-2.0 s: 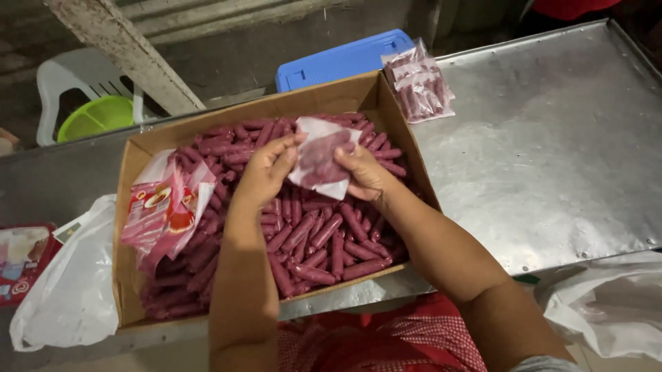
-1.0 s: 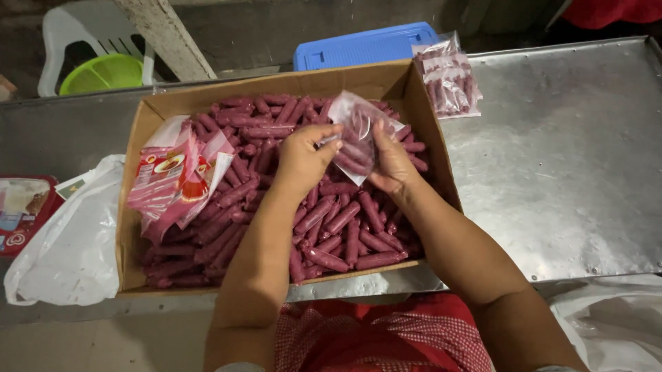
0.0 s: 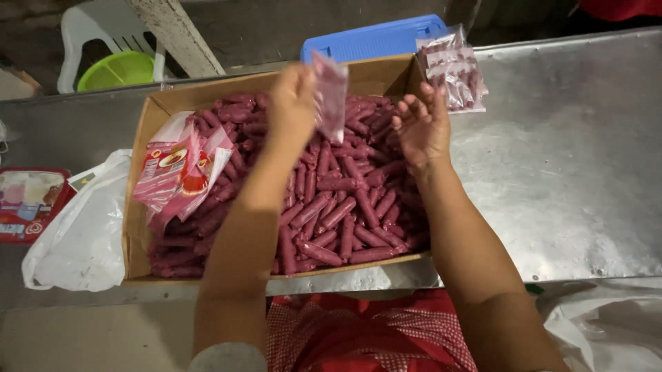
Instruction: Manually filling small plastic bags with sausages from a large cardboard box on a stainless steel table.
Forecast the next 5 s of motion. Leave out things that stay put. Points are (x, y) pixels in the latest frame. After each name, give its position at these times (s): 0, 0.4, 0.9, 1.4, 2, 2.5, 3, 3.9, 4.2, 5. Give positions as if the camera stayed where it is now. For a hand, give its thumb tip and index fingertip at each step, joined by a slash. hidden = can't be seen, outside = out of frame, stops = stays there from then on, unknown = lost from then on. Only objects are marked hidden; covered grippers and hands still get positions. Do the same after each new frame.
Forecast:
clear-backed plastic sausage bag with pink label: (329, 97) (295, 106) (289, 106) stops
clear-backed plastic sausage bag with pink label: hidden hidden (190, 156) (192, 149) (295, 110) (334, 148) (375, 136) (381, 126) (384, 123) (398, 113)
handful of red sausages: hidden hidden hidden hidden hidden hidden hidden hidden (338, 174) (349, 148)
left hand: (309, 75)/(317, 76) (260, 109)/(251, 89) (189, 161)/(183, 149) (188, 158)/(188, 148) (278, 118)/(285, 108) (316, 182)/(322, 176) (372, 138)/(358, 133) (326, 196)/(348, 172) (327, 193)/(343, 173) (352, 168)/(352, 151)
right hand: (442, 87)/(423, 88) (410, 91)/(399, 91) (374, 110)/(369, 107) (371, 113)/(366, 108) (378, 114)/(342, 140) (353, 144)/(345, 132) (365, 118)/(374, 129) (397, 101)/(394, 95) (403, 97)/(401, 92) (425, 93)/(424, 87)

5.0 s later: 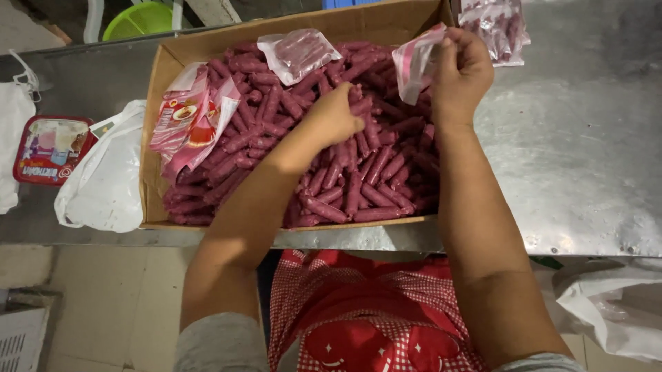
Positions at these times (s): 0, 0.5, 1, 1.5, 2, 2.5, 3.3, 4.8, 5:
clear-backed plastic sausage bag with pink label: (416, 65) (412, 66) (384, 95) (384, 117) (384, 105) (382, 101) (380, 107) (379, 102) (379, 101)
handful of red sausages: (358, 104) (383, 113) (340, 30) (397, 45) (361, 45) (362, 74) (373, 82) stops
left hand: (360, 126)/(362, 107) (381, 127)/(377, 107) (360, 29)/outside (399, 60)/(391, 8) (382, 55)/(366, 42) (377, 90)/(361, 54) (376, 120)/(368, 77) (361, 100)/(360, 80) (370, 103)/(362, 91)
right hand: (448, 41)/(448, 33) (439, 47)/(441, 31) (391, 68)/(390, 57) (391, 72)/(395, 86) (387, 65)/(390, 71) (388, 61)/(385, 57) (387, 66)/(381, 66) (394, 59)/(387, 56) (389, 62)/(383, 57)

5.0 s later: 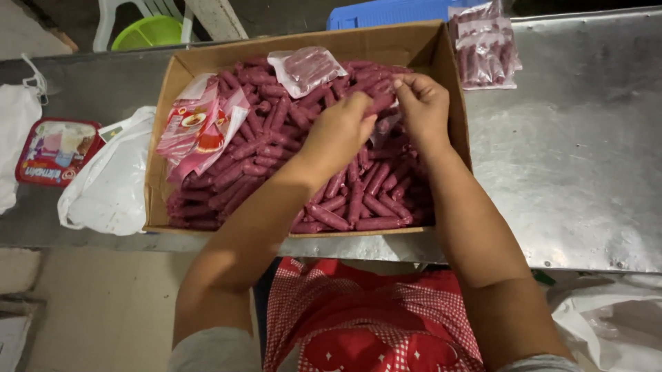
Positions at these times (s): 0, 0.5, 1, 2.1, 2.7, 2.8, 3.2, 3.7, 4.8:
clear-backed plastic sausage bag with pink label: (385, 119) (376, 118) (365, 100) (375, 115) (375, 116) (377, 116) (378, 111) (377, 117) (376, 106)
left hand: (377, 121)/(369, 109) (370, 121)/(371, 108) (366, 125)/(353, 86) (358, 137)/(353, 103) (374, 134)/(357, 88) (367, 137)/(351, 89) (346, 111)/(335, 92) (362, 123)/(358, 108) (340, 105)/(330, 91)
right hand: (396, 83)/(389, 78) (406, 79)/(399, 69) (389, 83)/(381, 87) (390, 100)/(387, 107) (381, 125)/(372, 106) (380, 124)/(372, 104) (388, 104)/(370, 89) (378, 109)/(369, 101) (404, 77)/(372, 75)

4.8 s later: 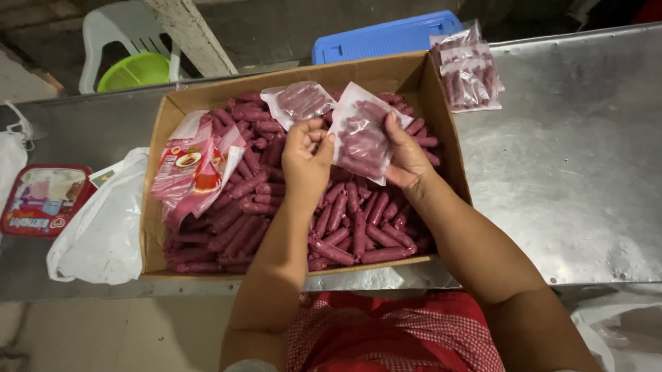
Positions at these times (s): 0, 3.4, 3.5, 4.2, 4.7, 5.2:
clear-backed plastic sausage bag with pink label: (364, 134) (303, 97) stops
clear-backed plastic sausage bag with pink label: hidden (205, 159) (200, 161) (276, 124) (357, 143) (390, 105)
left hand: (330, 137)/(319, 124) (176, 139)/(178, 140) (172, 139)/(172, 137) (238, 106)/(242, 98) (353, 117)/(351, 95) (374, 106)/(376, 108)

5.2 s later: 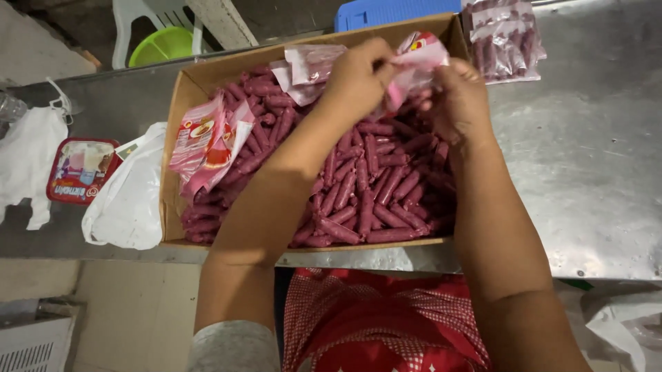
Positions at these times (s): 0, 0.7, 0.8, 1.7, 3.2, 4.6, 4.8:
clear-backed plastic sausage bag with pink label: (415, 68) (401, 105) (401, 104) (391, 112) (393, 125) (399, 107) (390, 115)
handful of red sausages: hidden (331, 97) (331, 95) (319, 108) (375, 107) (385, 106) hidden
left hand: (397, 70)/(399, 72) (354, 132)/(345, 88) (357, 133)/(347, 86) (328, 119)/(324, 78) (383, 118)/(384, 100) (388, 112)/(385, 101) (374, 118)/(381, 112)
right hand: (435, 57)/(427, 70) (412, 81)/(409, 68) (408, 82)/(408, 69) (396, 87)/(392, 70) (392, 86)/(388, 81) (390, 83)/(387, 81) (383, 89)/(378, 86)

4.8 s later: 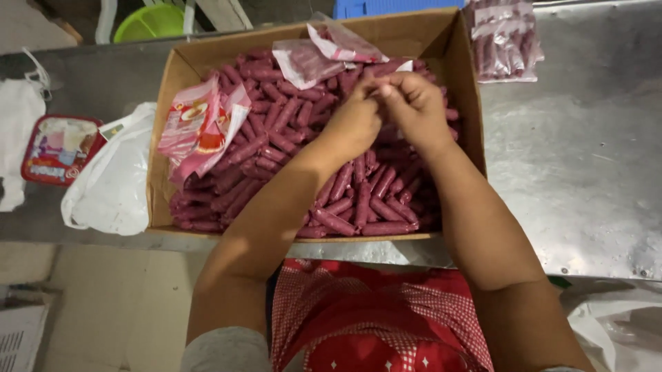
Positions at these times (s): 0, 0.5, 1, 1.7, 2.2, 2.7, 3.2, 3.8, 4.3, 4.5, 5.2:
clear-backed plastic sausage bag with pink label: (391, 112) (359, 87) (370, 86) (375, 92) (383, 90) (384, 93) (388, 91) (353, 72) outside (378, 55) (366, 59)
left hand: (374, 113)/(381, 108) (343, 78)/(351, 69) (334, 114)/(347, 85) (345, 112)/(345, 81) (356, 120)/(348, 85) (348, 104)/(346, 102) (345, 91)/(317, 67) (332, 43)/(333, 55) outside (347, 38)/(337, 22) (208, 122)/(211, 110)
right hand: (387, 85)/(381, 81) (384, 104)/(364, 88) (368, 99)/(366, 86) (372, 87)/(370, 80) (380, 85)/(382, 68) (402, 64)/(368, 69) (417, 59)/(366, 68) (458, 58)/(405, 64) (481, 64)/(448, 59) (481, 65)/(448, 61) (402, 81)/(398, 79)

